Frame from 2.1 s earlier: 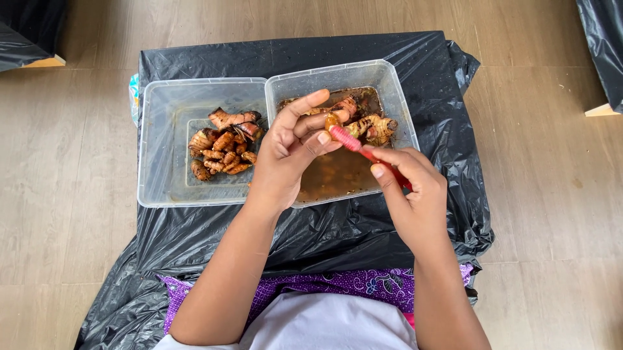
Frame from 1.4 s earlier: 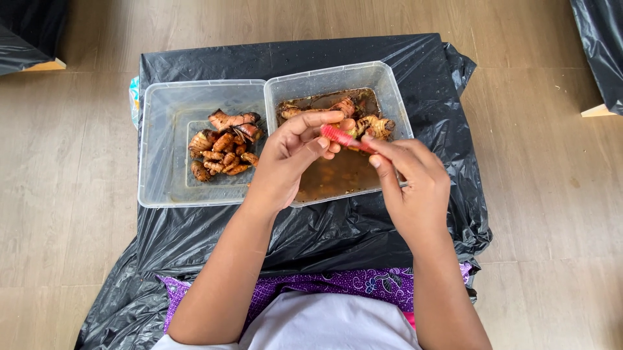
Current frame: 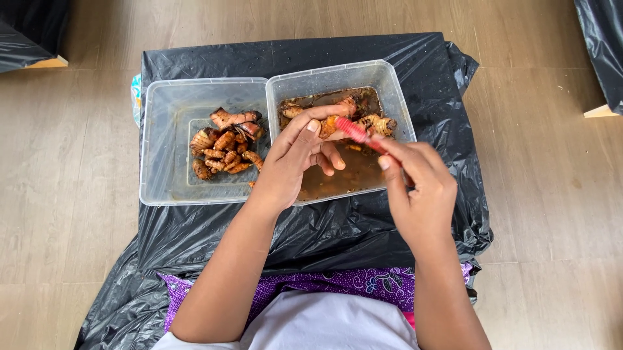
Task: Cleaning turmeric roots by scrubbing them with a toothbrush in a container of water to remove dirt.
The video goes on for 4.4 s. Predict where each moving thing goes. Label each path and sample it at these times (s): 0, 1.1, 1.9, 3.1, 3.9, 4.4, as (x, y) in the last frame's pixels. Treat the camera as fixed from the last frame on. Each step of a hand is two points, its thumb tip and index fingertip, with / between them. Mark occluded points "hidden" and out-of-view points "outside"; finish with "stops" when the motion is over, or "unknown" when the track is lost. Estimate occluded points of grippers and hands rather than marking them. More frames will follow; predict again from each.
left hand: (312, 121)/(341, 106) (314, 125)/(338, 108) (339, 140)/(338, 114) (335, 145)/(330, 111) (329, 139)/(340, 113) (340, 146)/(342, 110)
right hand: (386, 156)/(375, 139) (375, 154)/(365, 140) (391, 152)/(381, 135) (381, 155)/(370, 142) (380, 158)/(369, 142) (375, 161)/(365, 148)

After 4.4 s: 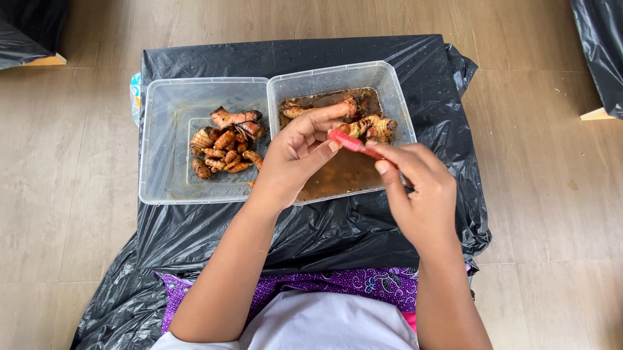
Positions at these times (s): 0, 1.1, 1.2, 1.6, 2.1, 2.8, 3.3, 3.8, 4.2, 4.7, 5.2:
red toothbrush: (365, 150) (382, 136) (378, 137) (380, 136) (359, 123) (364, 118) stops
small orange turmeric root: (340, 132) hidden hidden (345, 153) (335, 132) (336, 135) (335, 138) (334, 128) (283, 125) (221, 140) (220, 142)
left hand: (343, 145)/(346, 109) (344, 173)/(354, 160) (342, 178)/(348, 171) (336, 161)/(345, 148) (330, 143)/(342, 127) (329, 145)/(340, 129) (328, 148)/(340, 133) (328, 137)/(336, 116) (278, 136)/(278, 113) (227, 149)/(233, 134) (333, 164)/(333, 163)
right hand: (378, 160)/(368, 147) (394, 150)/(389, 134) (394, 152)/(389, 136) (394, 151)/(390, 134) (372, 138)/(367, 123) (377, 134)/(372, 121) stops

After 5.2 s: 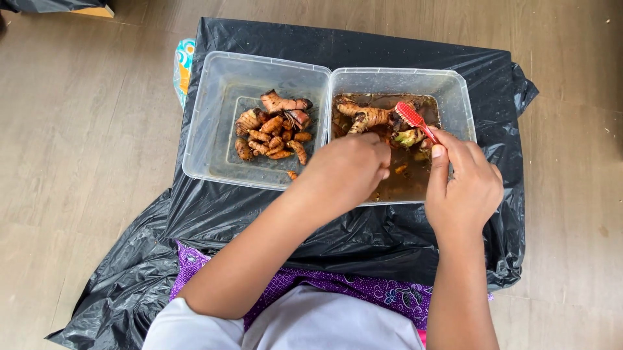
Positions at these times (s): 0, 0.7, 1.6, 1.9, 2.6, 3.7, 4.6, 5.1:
red toothbrush: (425, 128) (425, 128) (425, 129) (425, 130) (427, 128) (425, 128) (429, 127) (445, 148)
small orange turmeric root: hidden hidden hidden hidden hidden (380, 152) (395, 140) (404, 132)
pale knobby root piece: hidden hidden (381, 153) (376, 153) (368, 152) hidden hidden hidden
left hand: (382, 167)/(381, 166) (362, 180)/(370, 168) (381, 138)/(384, 132) (352, 174)/(357, 177) (365, 192)/(352, 187) (391, 135)/(404, 145) (390, 175)/(397, 175) (399, 126)/(408, 115)
right hand: (438, 146)/(432, 131) (441, 146)/(434, 130) (440, 151)/(433, 132) (441, 149)/(432, 132) (440, 148)/(433, 132) (436, 147)/(431, 132) (442, 146)/(433, 131) (457, 159)/(448, 147)

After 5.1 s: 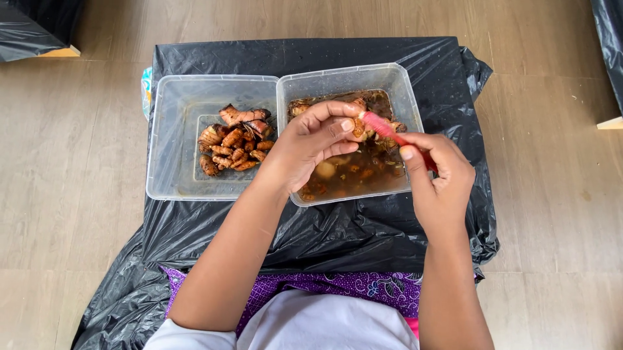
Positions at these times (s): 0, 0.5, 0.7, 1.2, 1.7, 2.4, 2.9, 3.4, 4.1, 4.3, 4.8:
red toothbrush: (395, 137) (376, 147) (373, 145) (377, 144) (384, 136) (375, 141) (373, 131) (384, 126) (383, 130) (370, 143) (382, 169)
small orange turmeric root: (356, 128) (357, 129) (355, 126) (354, 126) (351, 128) (351, 123) (347, 125) (351, 125) (349, 127) (351, 123) (362, 148)
left hand: (349, 123)/(358, 111) (344, 121)/(358, 114) (342, 119)/(355, 112) (343, 114)/(358, 108) (340, 118)/(352, 111) (338, 118)/(354, 106) (340, 117)/(354, 104) (341, 121)/(351, 110) (339, 119)/(350, 111) (338, 116)/(351, 107) (350, 144)/(369, 129)
right hand: (407, 146)/(399, 137) (388, 153)/(382, 148) (387, 152)/(381, 147) (389, 149)/(384, 141) (394, 143)/(389, 136) (387, 147)/(382, 139) (385, 139)/(381, 132) (396, 137)/(390, 130) (395, 139)/(388, 130) (382, 146)/(379, 140) (393, 172)/(388, 164)

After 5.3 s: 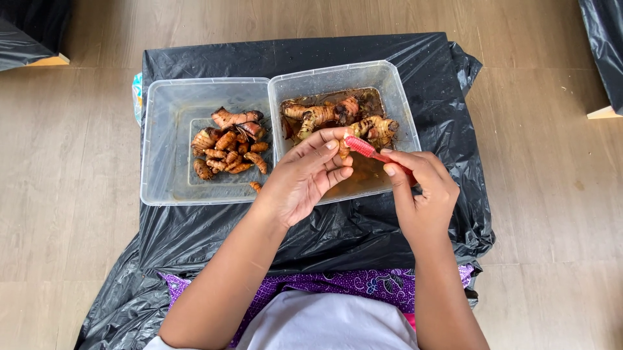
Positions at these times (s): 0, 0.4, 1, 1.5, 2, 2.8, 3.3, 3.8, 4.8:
red toothbrush: (378, 156) (379, 151) (368, 162) (379, 149) (366, 164) (383, 146) (380, 154) (370, 159) (379, 156)
right hand: (389, 162)/(385, 153) (390, 159)/(387, 150) (379, 165)/(377, 155) (392, 156)/(387, 147) (379, 168)/(374, 160) (395, 155)/(393, 145) (394, 159)/(388, 150) (379, 162)/(379, 152) (389, 160)/(387, 150)

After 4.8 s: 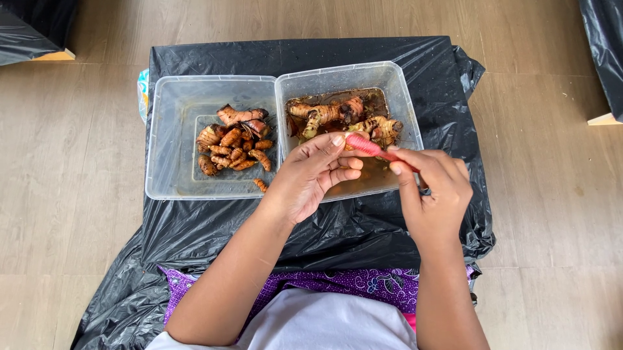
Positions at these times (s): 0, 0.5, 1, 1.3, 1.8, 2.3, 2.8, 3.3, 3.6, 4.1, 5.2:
red toothbrush: (384, 155) (394, 148) (383, 153) (382, 154) (392, 143) (384, 155) (381, 153) (382, 154) (387, 151) (379, 156) (384, 149)
left hand: (336, 143)/(356, 137) (336, 141)/(352, 134) (351, 153)/(354, 134) (352, 153)/(354, 132) (350, 152)/(352, 131) (348, 154)/(346, 120) (352, 159)/(341, 124) stops

